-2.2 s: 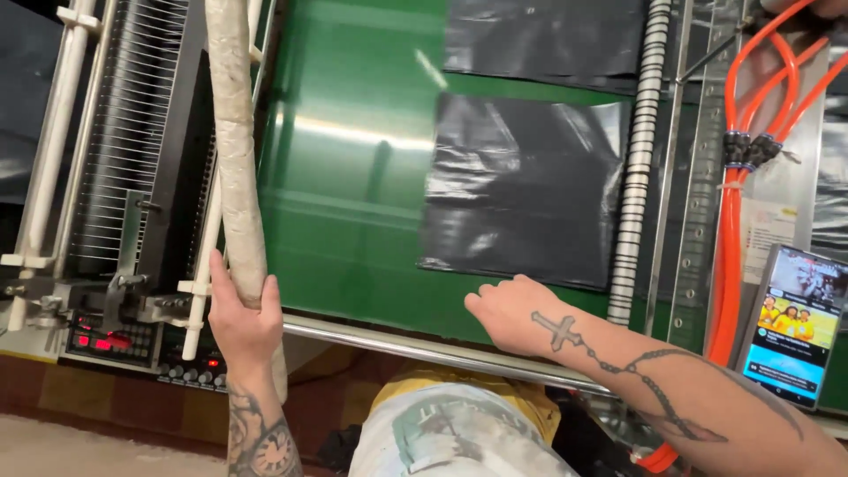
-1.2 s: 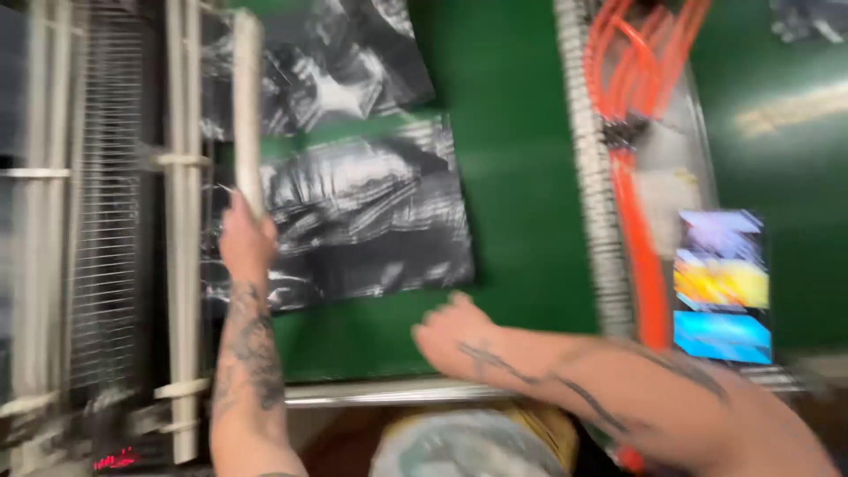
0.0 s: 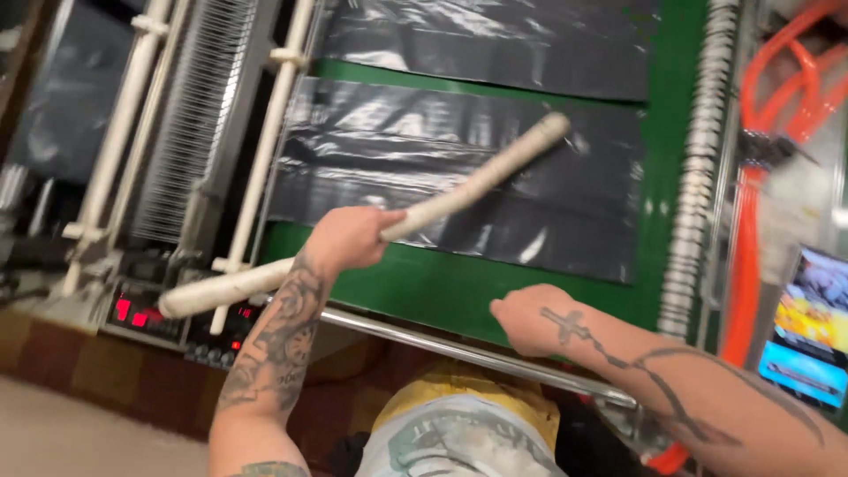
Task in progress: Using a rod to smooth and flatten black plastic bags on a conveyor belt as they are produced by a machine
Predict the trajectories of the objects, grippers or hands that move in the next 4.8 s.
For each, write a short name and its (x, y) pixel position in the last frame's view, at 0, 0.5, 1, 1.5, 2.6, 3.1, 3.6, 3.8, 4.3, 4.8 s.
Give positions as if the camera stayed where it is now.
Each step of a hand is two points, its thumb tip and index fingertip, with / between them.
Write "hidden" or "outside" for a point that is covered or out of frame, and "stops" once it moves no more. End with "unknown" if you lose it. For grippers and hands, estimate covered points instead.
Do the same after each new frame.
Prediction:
long white wrapped rod: (384, 231) (309, 196) (320, 126) (582, 162) (293, 167) (604, 176) (358, 200) (345, 234) (297, 133) (606, 169)
left hand: (380, 242)/(403, 217) (313, 242)/(293, 201) (334, 161)/(314, 124) (589, 161)/(585, 132) (308, 194)/(280, 167) (608, 184)/(597, 153) (371, 240)/(348, 206) (351, 295)/(328, 269) (313, 172)/(285, 141) (613, 169)/(604, 139)
right hand: (520, 326)/(518, 324) (509, 304)/(512, 288) (480, 298)/(484, 271) (533, 295)/(531, 289) (489, 318)/(500, 283) (544, 312)/(542, 306) (499, 297)/(513, 267) (516, 317)/(534, 274) (516, 317)/(535, 276) (539, 335)/(555, 340)

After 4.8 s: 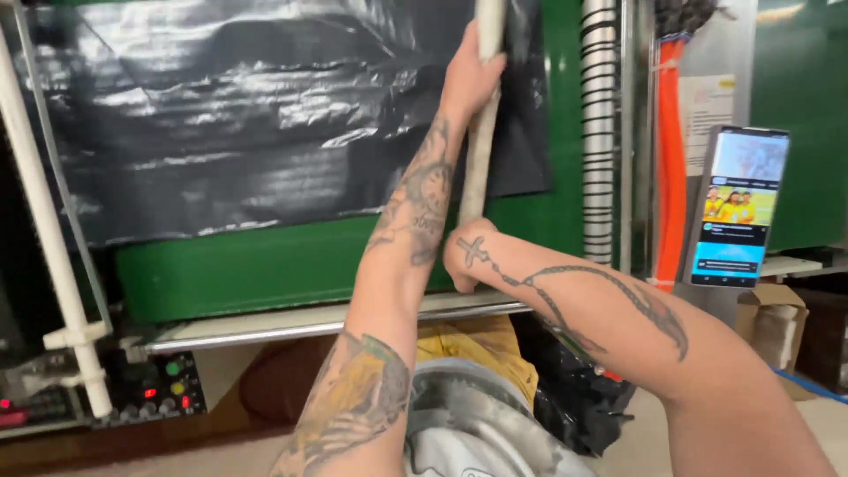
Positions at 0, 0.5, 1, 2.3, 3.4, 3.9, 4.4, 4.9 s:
long white wrapped rod: (488, 60) (221, 206) (33, 187) (143, 200) (458, 44) (203, 228) (68, 182) (451, 81)
left hand: (495, 59)/(477, 21) (255, 274)/(216, 244) (129, 252)/(58, 241) (217, 284)/(169, 268) (463, 51)/(444, 22) (245, 286)/(200, 262) (138, 222)/(68, 205) (448, 81)/(423, 54)
right hand: (462, 278)/(479, 277) (427, 260)/(429, 202) (437, 263)/(444, 211) (451, 265)/(441, 211) (447, 266)/(451, 254) (434, 254)/(449, 251) (431, 268)/(435, 257) (432, 307)/(431, 307)

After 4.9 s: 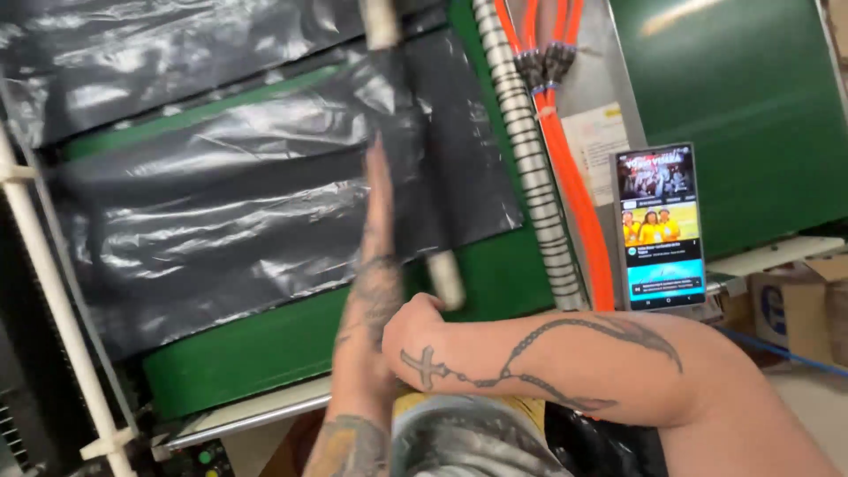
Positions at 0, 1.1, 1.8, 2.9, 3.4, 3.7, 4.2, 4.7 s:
long white wrapped rod: (408, 139) (65, 332) (428, 146) (110, 299) (400, 135) (328, 176) (179, 319) (130, 242)
left hand: (405, 140)/(379, 122) (149, 287)/(84, 293) (429, 122)/(410, 105) (160, 308)/(102, 306) (407, 142)/(375, 118) (343, 182)/(319, 153) (218, 351)/(174, 339) (154, 242)/(96, 224)
right hand: (414, 358)/(414, 357) (404, 355)/(400, 361) (424, 362)/(433, 369) (424, 328)/(434, 334) (421, 353)/(429, 357) (431, 364)/(441, 363) outside outside

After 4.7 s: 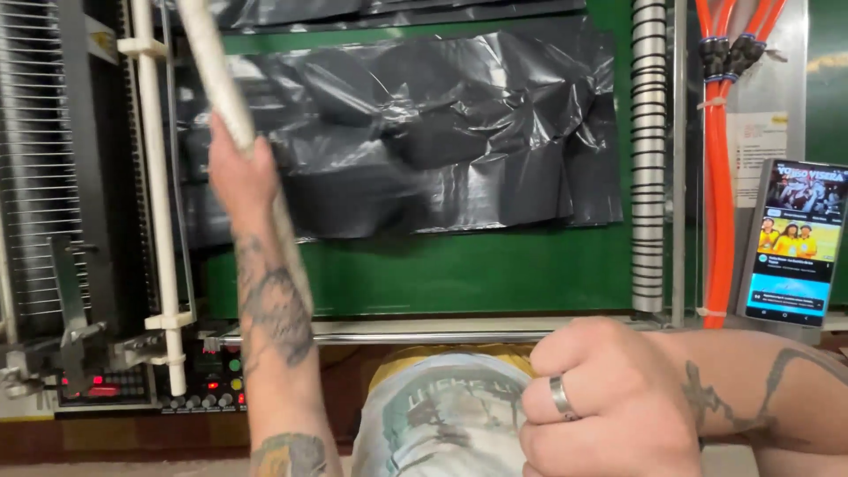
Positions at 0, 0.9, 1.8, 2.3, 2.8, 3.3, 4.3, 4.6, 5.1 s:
long white wrapped rod: (244, 135) (328, 145) (223, 161) (286, 233) (264, 213) (265, 240) (493, 108) (323, 179) (277, 163)
left hand: (265, 142)/(220, 109) (339, 139)/(309, 108) (243, 173)/(192, 144) (312, 306)/(280, 288) (313, 306)/(278, 294) (296, 303)/(267, 283) (494, 117)/(475, 91) (328, 229)/(306, 192) (291, 248)/(267, 222)
right hand: (523, 468)/(607, 445) (490, 446)/(499, 411) (491, 312)/(488, 283) (491, 296)/(496, 266) (489, 287)/(495, 260) (486, 289)/(492, 265) (493, 282)/(497, 286) (494, 223)/(500, 224) outside

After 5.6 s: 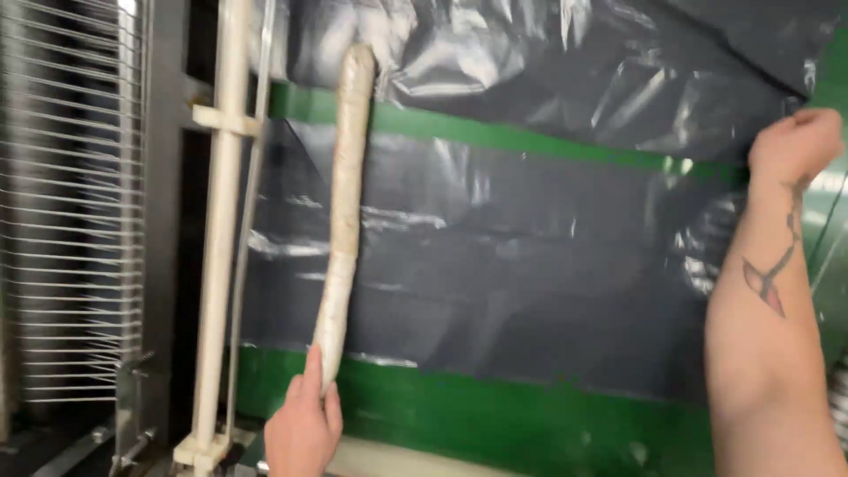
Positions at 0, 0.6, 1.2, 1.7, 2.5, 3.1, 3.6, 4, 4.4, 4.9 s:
long white wrapped rod: (338, 285) (299, 245) (696, 270) (344, 385) (570, 280) (499, 394) (298, 369) (353, 218) (721, 309) (407, 378)
black plastic bag: (543, 66) (606, 55) hidden hidden hidden hidden hidden hidden hidden hidden
left hand: (334, 394)/(314, 351) (322, 327)/(286, 290) (696, 283)/(679, 241) (360, 426)/(321, 367) (577, 302)/(562, 259) (506, 432)/(492, 362) (324, 420)/(287, 402) (377, 270)/(343, 226) (708, 336)/(708, 276) (413, 417)/(396, 347)
right hand: (801, 120)/(795, 123) (657, 147)/(676, 118) outside (554, 440)/(581, 408) (558, 438)/(575, 412) (577, 459)/(589, 437) (558, 410)/(587, 380) (561, 418)/(588, 389) (555, 429)/(579, 408) (561, 421)/(590, 391)

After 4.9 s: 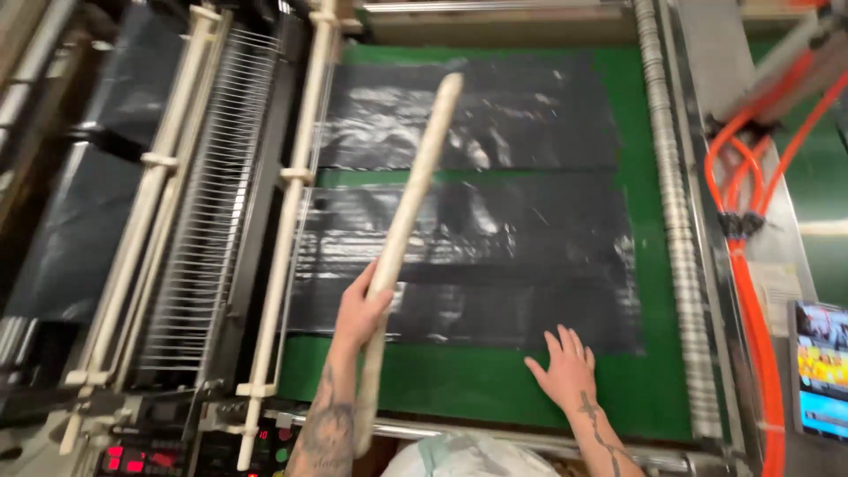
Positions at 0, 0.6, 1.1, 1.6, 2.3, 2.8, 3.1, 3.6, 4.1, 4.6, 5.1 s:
long white wrapped rod: (387, 272) (294, 221) (584, 229) (409, 234) (297, 232) (574, 242) (510, 227) (535, 230) (559, 233) (583, 236) (411, 212)
left hand: (393, 292)/(380, 258) (302, 264)/(288, 230) (584, 249)/(569, 217) (416, 258)/(404, 225) (310, 278)/(291, 241) (571, 259)/(564, 225) (522, 235)/(511, 212) unknown
right hand: (528, 358)/(546, 334) (531, 360)/(547, 334) (532, 373)/(544, 350) (528, 363)/(544, 341) (534, 366)/(547, 340) (533, 372)/(544, 351) (536, 355)/(547, 346) (525, 362)/(539, 338) (523, 364)/(536, 338) (536, 355)/(539, 350) (526, 359)/(539, 335)

